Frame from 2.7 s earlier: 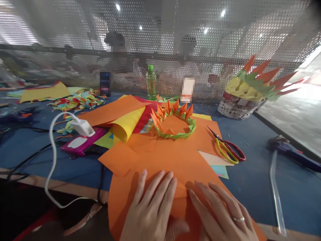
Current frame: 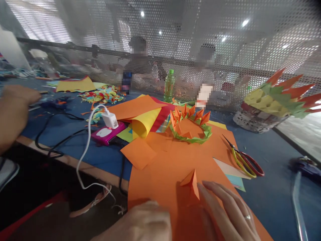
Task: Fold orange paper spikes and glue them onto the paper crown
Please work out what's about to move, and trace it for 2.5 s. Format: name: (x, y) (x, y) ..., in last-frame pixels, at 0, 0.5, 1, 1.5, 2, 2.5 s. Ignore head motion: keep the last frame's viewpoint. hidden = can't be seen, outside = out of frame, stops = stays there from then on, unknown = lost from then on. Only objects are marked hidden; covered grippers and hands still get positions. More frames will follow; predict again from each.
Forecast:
small folded orange paper spike: (189, 188) (189, 187) (192, 186) (197, 187) (203, 190) (202, 192)

